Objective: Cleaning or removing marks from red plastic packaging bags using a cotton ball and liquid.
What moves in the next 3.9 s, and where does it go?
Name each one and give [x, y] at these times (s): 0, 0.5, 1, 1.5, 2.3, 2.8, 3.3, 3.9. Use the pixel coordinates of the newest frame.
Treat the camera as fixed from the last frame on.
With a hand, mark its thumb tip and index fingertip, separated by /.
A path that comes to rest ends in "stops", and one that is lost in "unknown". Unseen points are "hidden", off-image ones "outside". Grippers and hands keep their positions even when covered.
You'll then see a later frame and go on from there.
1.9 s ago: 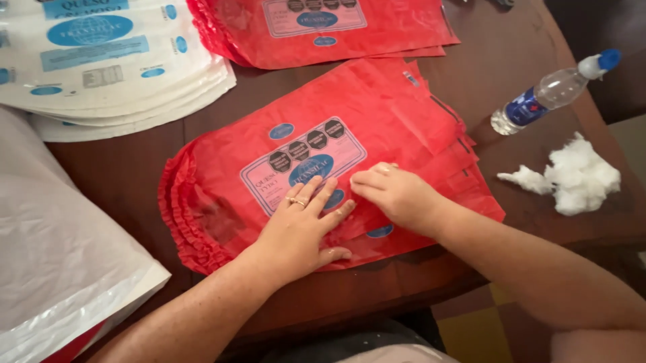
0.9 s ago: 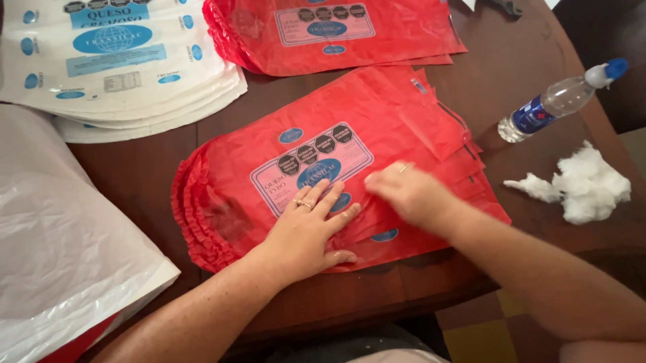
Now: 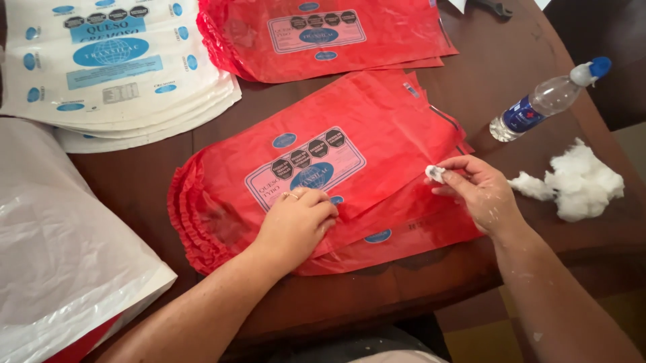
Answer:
red plastic cheese bag: [318, 163] [321, 162] [341, 167] [401, 96] [336, 13] [326, 37] stops
small cotton wad: [435, 173] [433, 162] [463, 144] [487, 19] [439, 20] [433, 125] [374, 180] [383, 167]
left hand: [333, 222]/[330, 213] [333, 205]/[333, 205] [320, 252]/[321, 214] [276, 145]/[266, 151] [260, 60]/[263, 55] [301, 119]/[304, 86] [376, 243]/[377, 198] [375, 243]/[378, 196]
right hand: [444, 174]/[439, 164] [444, 164]/[438, 154] [474, 147]/[469, 137] [501, 14]/[496, 8] [444, 22]/[440, 17] [439, 127]/[434, 114] [378, 187]/[372, 177] [399, 172]/[386, 167]

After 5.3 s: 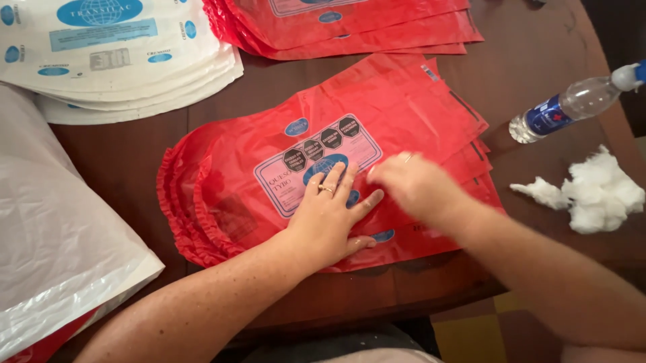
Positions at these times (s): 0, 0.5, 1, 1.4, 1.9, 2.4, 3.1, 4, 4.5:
small cotton wad: [370, 174] [371, 176] [372, 171] [374, 167] [399, 152] [422, 139] [380, 179] [399, 171] [408, 166]
right hand: [391, 176]/[376, 169] [382, 181]/[374, 178] [393, 171]/[387, 168] [383, 173]/[379, 168] [405, 161]/[403, 157] [429, 141]/[427, 135] [386, 183]/[379, 176] [421, 163]/[419, 164] [413, 165]/[410, 162]

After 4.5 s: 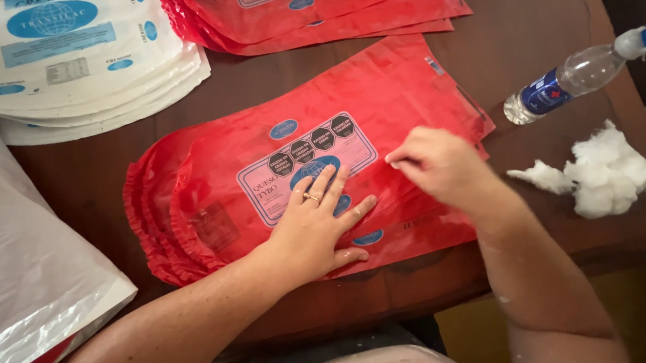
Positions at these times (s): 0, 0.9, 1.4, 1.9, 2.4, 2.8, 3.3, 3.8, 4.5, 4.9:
red plastic cheese bag: [325, 163] [325, 163] [325, 163] [325, 163] [332, 158] [333, 161] [339, 167] [336, 168] [341, 168] [350, 180]
small cotton wad: [392, 161] [433, 119] [427, 128] [421, 136] [430, 127] [424, 137] [412, 158] [412, 158] [432, 132] [413, 157]
left hand: [368, 257]/[373, 199] [366, 256]/[378, 206] [367, 257]/[378, 207] [366, 254]/[373, 201] [353, 213]/[347, 211] [358, 209]/[351, 212] [349, 213]/[352, 224] [340, 211]/[338, 218] [357, 216]/[354, 213] [355, 240]/[365, 229]
right hand: [396, 159]/[393, 157] [432, 123]/[433, 120] [384, 190]/[382, 193] [424, 140]/[422, 133] [434, 129]/[433, 122] [427, 139]/[426, 135] [420, 160]/[414, 161] [421, 157]/[416, 158] [439, 130]/[436, 132] [417, 165]/[412, 159]

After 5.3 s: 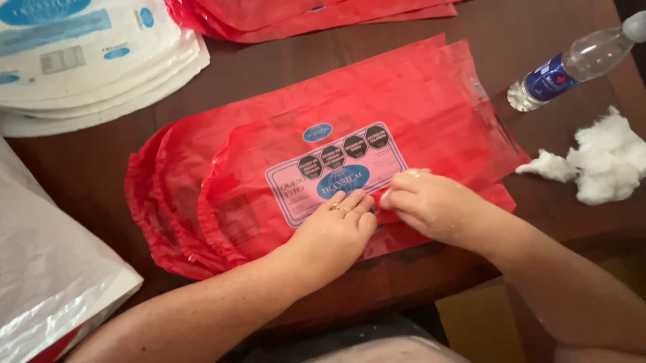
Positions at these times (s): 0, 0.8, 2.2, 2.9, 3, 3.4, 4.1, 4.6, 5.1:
red plastic cheese bag: [355, 169] [352, 170] [390, 114] outside outside outside stops
small cotton wad: [386, 199] [471, 165] outside outside outside [398, 75] [338, 168] [353, 161] [338, 167]
left hand: [373, 222]/[369, 221] [363, 221]/[368, 212] [259, 220]/[289, 206] [206, 2]/outside [207, 3]/outside [310, 76]/[312, 41] [333, 176]/[327, 168] [338, 180]/[336, 174] [337, 179]/[327, 168]
right hand: [394, 208]/[395, 204] [472, 169]/[472, 166] outside outside outside [418, 73]/[416, 58] [348, 166]/[345, 152] [365, 145]/[360, 132] [344, 170]/[344, 157]

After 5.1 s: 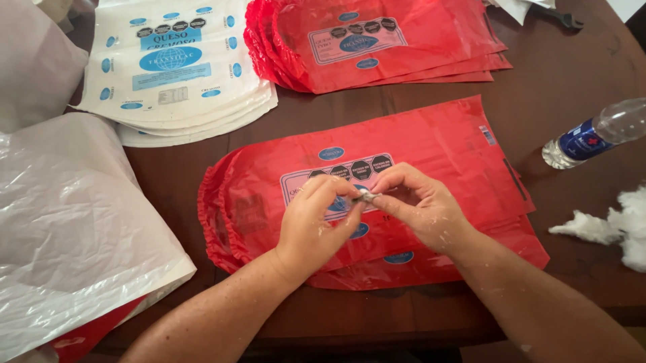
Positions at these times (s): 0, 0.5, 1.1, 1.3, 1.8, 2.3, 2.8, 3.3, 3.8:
small cotton wad: [365, 196] [366, 194] [360, 203] [356, 202] [346, 187] [349, 184] [353, 194] [352, 196] [347, 194]
clear bottle with blue cap: [600, 133] [600, 133] [600, 133] [600, 133] [600, 133] [554, 134] [416, 206] [419, 193] [410, 187]
left hand: [364, 205]/[356, 194] [361, 201]/[358, 187] [370, 216]/[361, 193] [369, 213]/[360, 188] [351, 199]/[346, 177] [351, 197]/[350, 173] [364, 204]/[359, 184] [356, 207]/[351, 195] [353, 202]/[346, 192]
right hand: [371, 200]/[373, 190] [371, 207]/[374, 194] [367, 205]/[367, 190] [368, 204]/[370, 191] [645, 121]/outside [519, 149]/[562, 127] [394, 225]/[407, 180] [407, 219]/[410, 164] [401, 213]/[406, 159]

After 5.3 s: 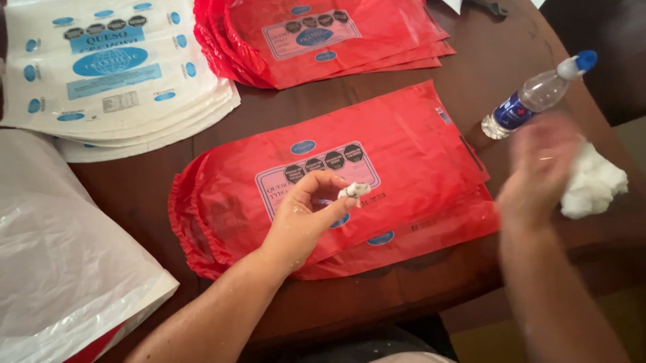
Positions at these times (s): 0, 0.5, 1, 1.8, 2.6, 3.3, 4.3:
small cotton wad: [354, 192] [399, 193] [359, 207] [375, 201] [382, 196] [388, 191] [408, 183]
left hand: [352, 201]/[343, 188] [367, 229]/[361, 200] [346, 247]/[360, 224] stops
right hand: [522, 135]/[542, 122] [399, 194]/[398, 192] [365, 206]/[359, 201] [388, 201]/[375, 192] [376, 200]/[366, 194] [403, 195]/[392, 187] [415, 184]/[410, 181]

